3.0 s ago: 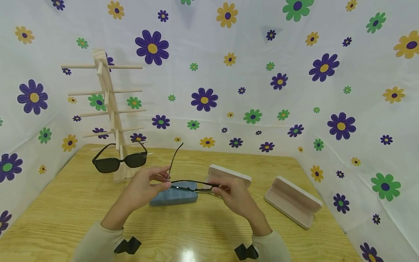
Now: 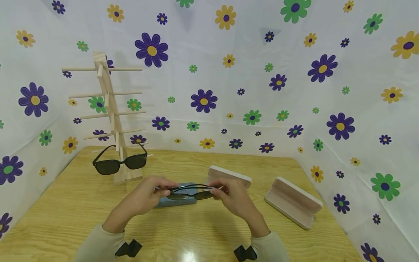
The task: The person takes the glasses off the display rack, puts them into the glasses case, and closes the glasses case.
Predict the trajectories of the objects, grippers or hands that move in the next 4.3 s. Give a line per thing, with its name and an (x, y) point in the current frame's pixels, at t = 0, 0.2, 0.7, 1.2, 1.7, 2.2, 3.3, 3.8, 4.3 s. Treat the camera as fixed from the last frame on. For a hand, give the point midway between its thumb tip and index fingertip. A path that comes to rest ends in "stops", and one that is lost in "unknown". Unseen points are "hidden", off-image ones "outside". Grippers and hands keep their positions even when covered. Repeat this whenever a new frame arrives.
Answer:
black sunglasses: (191, 194) (190, 193) (191, 194) (195, 193) (202, 188) (208, 186) (224, 185) (227, 187) (227, 189)
left hand: (177, 188) (177, 188) (178, 188) (180, 183) (186, 177) (193, 174) (208, 173) (211, 176) (212, 179)
right hand: (211, 187) (211, 186) (211, 187) (213, 185) (222, 182) (228, 180) (243, 181) (246, 182) (245, 185)

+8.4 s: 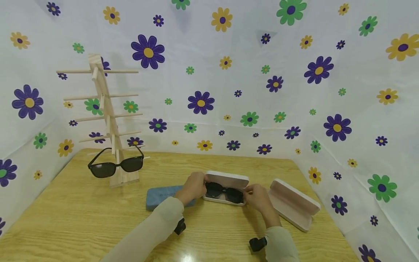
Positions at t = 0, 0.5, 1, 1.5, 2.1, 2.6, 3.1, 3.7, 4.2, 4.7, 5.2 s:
left hand: (208, 182) (212, 185) (214, 190) (214, 186) (213, 187) (208, 180) (211, 169) (211, 170) (212, 171) (212, 174) (212, 176)
right hand: (243, 190) (241, 190) (239, 191) (240, 191) (242, 189) (243, 188) (247, 178) (244, 176) (243, 178) (243, 179) (243, 181)

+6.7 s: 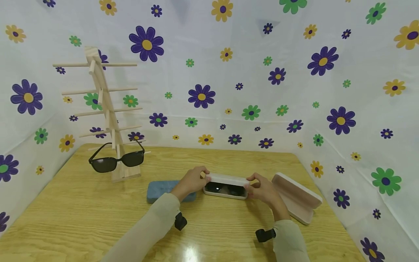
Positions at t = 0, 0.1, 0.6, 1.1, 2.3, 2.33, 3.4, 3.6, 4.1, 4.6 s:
left hand: (213, 175) (213, 175) (213, 176) (212, 177) (212, 181) (212, 181) (203, 172) (199, 170) (185, 168) (158, 164)
right hand: (245, 183) (245, 182) (245, 183) (246, 184) (246, 185) (246, 185) (227, 171) (222, 169) (203, 165) (185, 164)

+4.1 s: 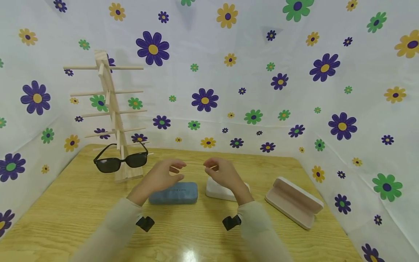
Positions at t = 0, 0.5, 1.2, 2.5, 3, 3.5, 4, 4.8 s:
black sunglasses: (122, 162) (122, 162) (122, 162) (131, 171) (142, 176) (165, 180) (176, 183) (188, 181)
left hand: (188, 170) (161, 165) (111, 153) (116, 161) (128, 167) (153, 168) (165, 171) (176, 168)
right hand: (206, 167) (188, 165) (156, 156) (157, 161) (168, 165) (187, 167) (198, 173) (205, 178)

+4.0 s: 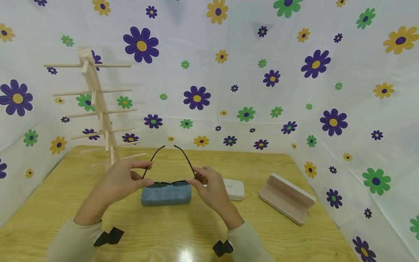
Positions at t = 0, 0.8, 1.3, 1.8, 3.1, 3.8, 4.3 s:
black sunglasses: (169, 183) (180, 181) (180, 182) (180, 184) (181, 184) (188, 185) (198, 186)
left hand: (157, 172) (168, 168) (170, 169) (170, 172) (174, 179) (179, 179) (182, 177)
right hand: (191, 173) (198, 178) (200, 178) (199, 179) (199, 178) (206, 176) (216, 177)

